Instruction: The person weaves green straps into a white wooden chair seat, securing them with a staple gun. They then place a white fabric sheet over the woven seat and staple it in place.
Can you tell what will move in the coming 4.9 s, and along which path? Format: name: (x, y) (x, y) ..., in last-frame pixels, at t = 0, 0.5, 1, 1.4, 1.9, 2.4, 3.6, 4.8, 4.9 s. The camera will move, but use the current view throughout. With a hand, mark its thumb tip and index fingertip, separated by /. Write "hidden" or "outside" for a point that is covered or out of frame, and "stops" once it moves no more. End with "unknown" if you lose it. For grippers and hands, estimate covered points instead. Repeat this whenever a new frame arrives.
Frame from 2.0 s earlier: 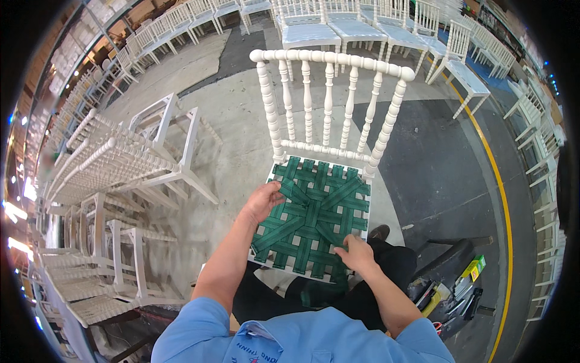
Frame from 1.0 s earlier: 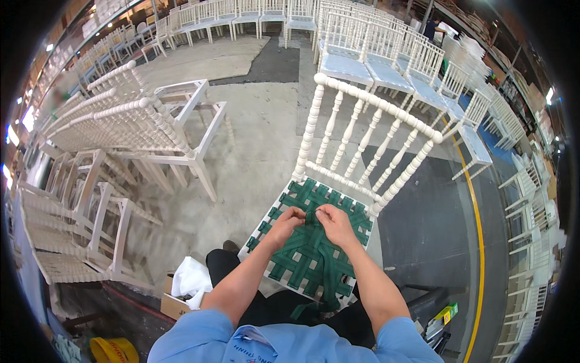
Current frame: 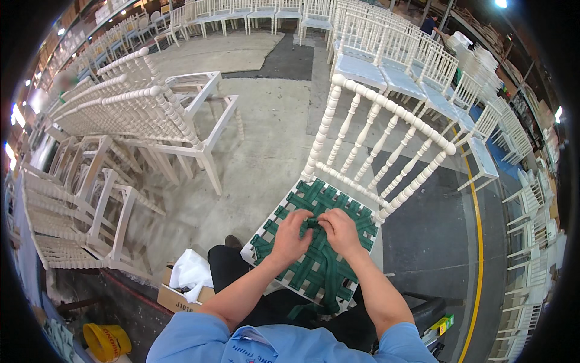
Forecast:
green webbing strap: (324, 254) (335, 255) (325, 216) (323, 210) (333, 223) (351, 257) (314, 224) (312, 232) (312, 229)
yellow pneumatic staple gun: (414, 336) (414, 336) (414, 336) (414, 336) (414, 336) (400, 345) (325, 189) (318, 194) (319, 192)
left hand: (307, 226)/(307, 215) (321, 240)/(324, 236) (305, 196)/(303, 185) (309, 200)/(311, 190) (307, 201)/(308, 190) (306, 199)/(306, 189) (313, 201)/(313, 190) (312, 207)/(312, 205) (312, 205)/(311, 203)
right hand: (321, 223)/(320, 218) (315, 221)/(315, 220) (313, 192)/(315, 192) (312, 186)/(314, 185) (338, 201)/(339, 200) (398, 345)/(399, 350) (317, 184)/(320, 188) (312, 191)/(315, 195) (312, 190)/(315, 194)

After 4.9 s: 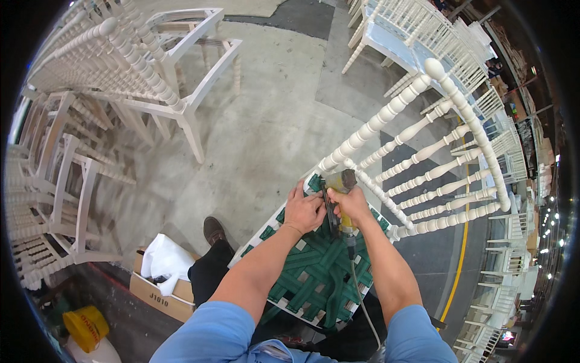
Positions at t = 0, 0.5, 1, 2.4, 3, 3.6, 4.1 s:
white wooden chair with green woven seat: (349, 209) (349, 209) (349, 209) (365, 177) (369, 176) stops
green webbing strap: (333, 266) (336, 263) (369, 291) (369, 291) (378, 304) (370, 287) (372, 289)
yellow pneumatic staple gun: (342, 200) (350, 200) (434, 336) (396, 358) stops
left hand: (322, 206)/(322, 202) (321, 206)/(320, 202) (318, 182)/(316, 177) (302, 237)/(295, 235) (342, 289)/(335, 289) (316, 308)/(309, 308) (303, 229)/(290, 239)
right hand: (328, 190)/(330, 194) (337, 189)/(339, 191) (433, 323)/(433, 320) (404, 334)/(406, 329) (390, 311)/(386, 306) (330, 241)/(323, 250) (328, 274)/(321, 284)

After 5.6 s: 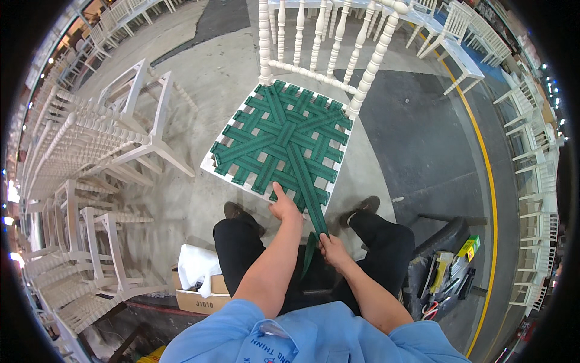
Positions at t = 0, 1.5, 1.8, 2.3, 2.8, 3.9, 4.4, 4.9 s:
green webbing strap: (311, 201) (300, 196) (308, 198) (315, 195) (319, 193) (316, 194) stops
yellow pneumatic staple gun: (440, 270) (440, 270) (439, 270) (399, 242) (332, 215) (345, 222) (336, 217) (330, 217)
left hand: (275, 181)/(277, 198) (320, 222)/(303, 229) (320, 226)/(308, 233) (325, 227)/(314, 229) (329, 228)/(321, 225) (331, 225)/(325, 234) (306, 180)/(313, 186) (308, 179)/(315, 186)
right hand: (321, 233)/(320, 246) (440, 252)/(445, 248) (432, 272)/(439, 266) (396, 227)/(394, 221) (322, 204)/(327, 208) (338, 205)/(341, 207) (328, 205)/(331, 210) (320, 208)/(328, 210)

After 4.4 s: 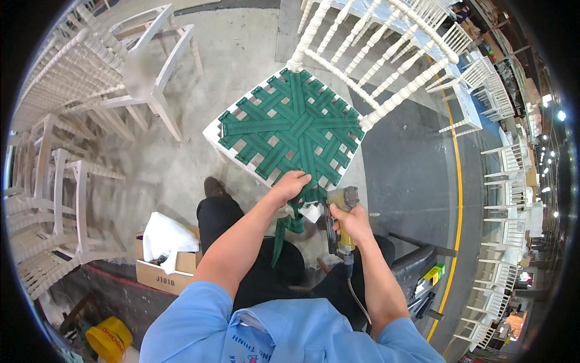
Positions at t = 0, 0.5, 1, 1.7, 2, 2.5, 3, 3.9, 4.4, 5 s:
green webbing strap: (310, 189) (312, 191) (313, 190) (284, 178) (278, 173) (283, 191) (285, 198) (285, 215) (272, 236) (279, 241)
yellow pneumatic staple gun: (342, 218) (334, 217) (327, 218) (405, 299) (396, 295) stops
red-handled scissors: (395, 320) (395, 320) (395, 320) (395, 320) (395, 320) (393, 320) (412, 279) (336, 211) (417, 282) (403, 314)
left hand: (311, 175)/(315, 182) (312, 174)/(316, 183) (313, 173)/(316, 180) (306, 205)/(300, 187) (306, 205)/(299, 184) (305, 201)/(304, 205) (301, 184)/(306, 183) (302, 207)/(309, 210) (307, 269)/(310, 270) (258, 164)/(251, 170)
right hand: (330, 205)/(331, 210) (321, 206)/(325, 209) (315, 209)/(318, 212) (412, 283)/(407, 284) (403, 284)/(395, 285) (387, 321)/(394, 319) (404, 275)/(416, 264) (334, 217)/(330, 207) (403, 277)/(413, 275) (395, 316)/(403, 317)

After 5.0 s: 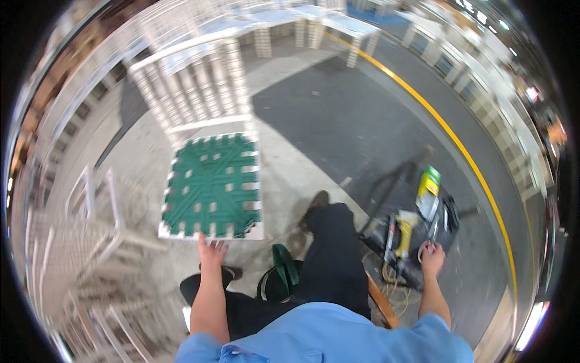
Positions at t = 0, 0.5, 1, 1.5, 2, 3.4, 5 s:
white wooden chair with green woven seat: (212, 150) (216, 155) (227, 179) stops
white fabric sheet: (199, 322) (199, 322) (199, 322) (199, 322) (198, 321) (200, 343) (205, 354)
left hand: (197, 228)/(206, 233) (225, 231)/(235, 231) (283, 256)/(292, 256) (215, 329)/(219, 328) (202, 329)/(209, 330) outside outside
right hand: (426, 249)/(437, 243) (397, 203)/(404, 191) (275, 234)/(265, 212) (282, 225)/(271, 207) stops

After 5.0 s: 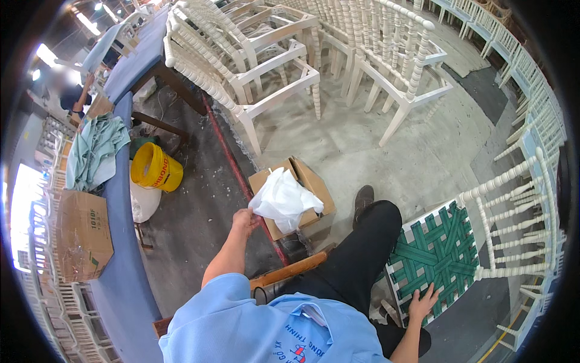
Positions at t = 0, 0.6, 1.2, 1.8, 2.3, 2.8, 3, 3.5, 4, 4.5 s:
white fabric sheet: (283, 198) (281, 196) (269, 206) (270, 188) (382, 237) (435, 287) (466, 280) (483, 261) (491, 257) (504, 258)
left hand: (254, 203)/(256, 206) (251, 211)/(252, 214) (226, 221)/(228, 219) (263, 218)/(261, 211) (374, 327)/(376, 322) (453, 292)/(471, 280) (503, 280)/(505, 274) (540, 268)/(536, 254) (525, 268)/(525, 247) (524, 191)/(520, 179)
right hand: (417, 293)/(434, 283) (417, 296)/(435, 285) (414, 298)/(432, 288) (417, 286)/(431, 278) (392, 290)/(395, 282) (455, 310)/(452, 307) (486, 310)/(499, 290) (517, 270)/(546, 267) (526, 274)/(535, 268) (528, 311)/(530, 306)

